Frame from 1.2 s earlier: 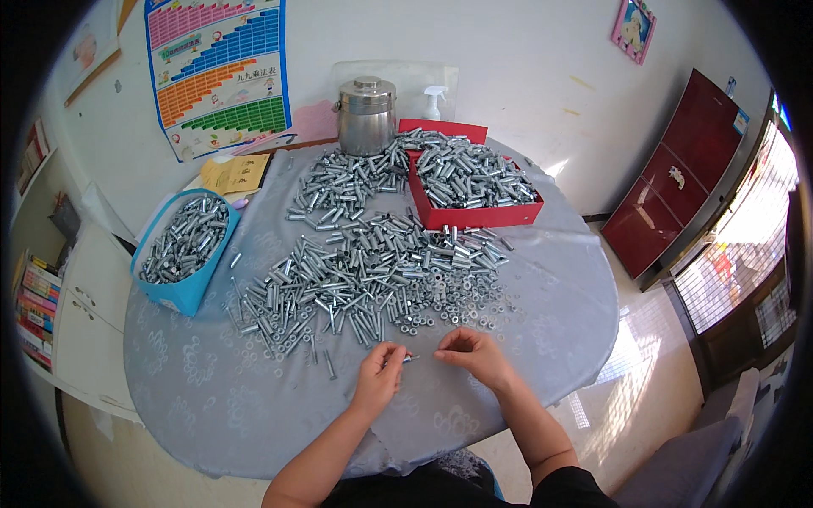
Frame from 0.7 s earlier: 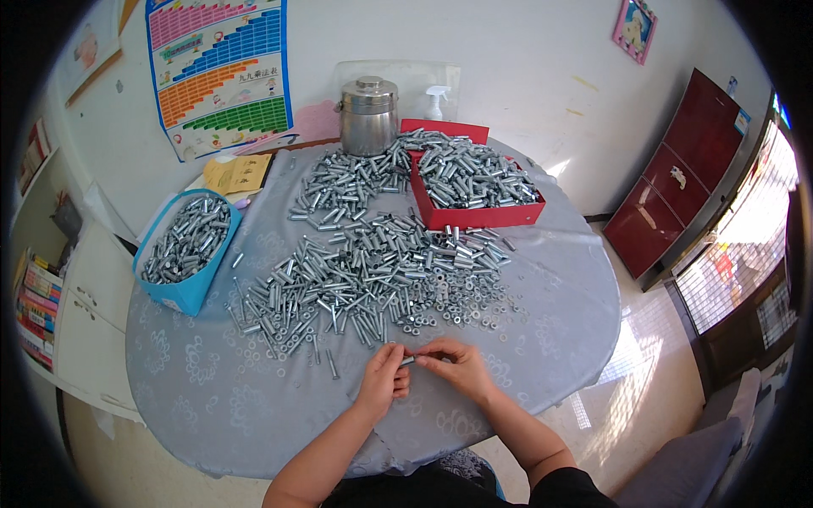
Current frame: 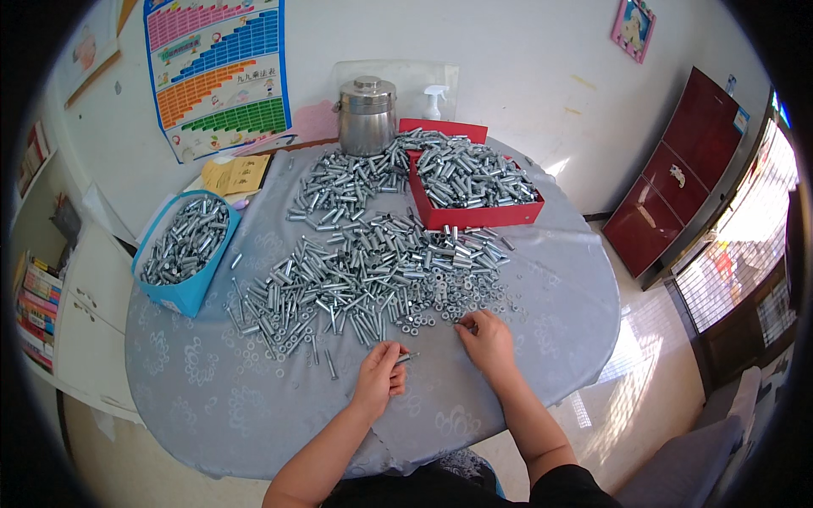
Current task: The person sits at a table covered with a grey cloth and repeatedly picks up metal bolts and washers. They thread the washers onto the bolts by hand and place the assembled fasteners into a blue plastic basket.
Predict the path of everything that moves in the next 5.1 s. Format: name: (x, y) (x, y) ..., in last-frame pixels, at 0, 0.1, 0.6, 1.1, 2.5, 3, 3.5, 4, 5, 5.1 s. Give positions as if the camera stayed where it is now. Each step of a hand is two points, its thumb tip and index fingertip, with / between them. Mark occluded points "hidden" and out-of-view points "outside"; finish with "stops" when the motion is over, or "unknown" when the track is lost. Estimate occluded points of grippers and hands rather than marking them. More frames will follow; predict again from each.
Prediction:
silver sleeved metal bolt: (405, 358) (404, 358) (400, 357) (407, 360) (394, 350) (397, 356) (411, 344) (405, 340) (411, 347) (407, 347)
small metal spring washer: hidden hidden (443, 336) (419, 359) (414, 343) (410, 350) (422, 339) hidden hidden hidden
small metal hex nut: hidden hidden hidden hidden hidden hidden hidden (454, 323) (426, 343) (423, 344)
right hand: (461, 328)/(467, 327) (462, 327)/(468, 326) (448, 341)/(448, 338) (427, 360)/(427, 353) (417, 348)/(417, 343) (416, 352)/(415, 345) (430, 337)/(429, 331) (455, 328)/(460, 320) (439, 331)/(432, 343) (439, 332)/(430, 345)

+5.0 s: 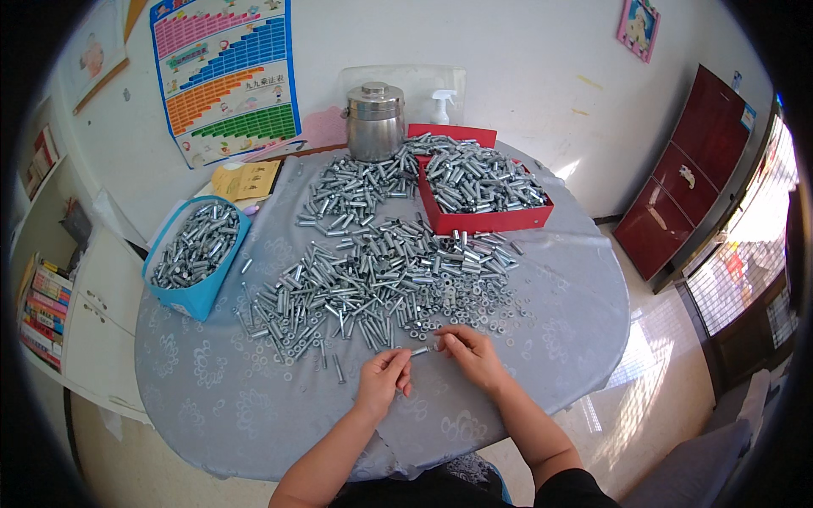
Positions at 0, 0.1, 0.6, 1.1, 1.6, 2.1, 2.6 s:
left hand: (405, 353)/(411, 362) (402, 350)/(408, 360) (398, 348)/(406, 357) (393, 346)/(402, 352) (239, 266)/(247, 269) (305, 307)/(302, 303) (340, 317)/(331, 322)
right hand: (447, 336)/(440, 348) (447, 337)/(438, 350) (444, 341)/(434, 350) (440, 344)/(427, 343) (448, 331)/(439, 335) (453, 331)/(444, 332) (468, 314)/(467, 310)

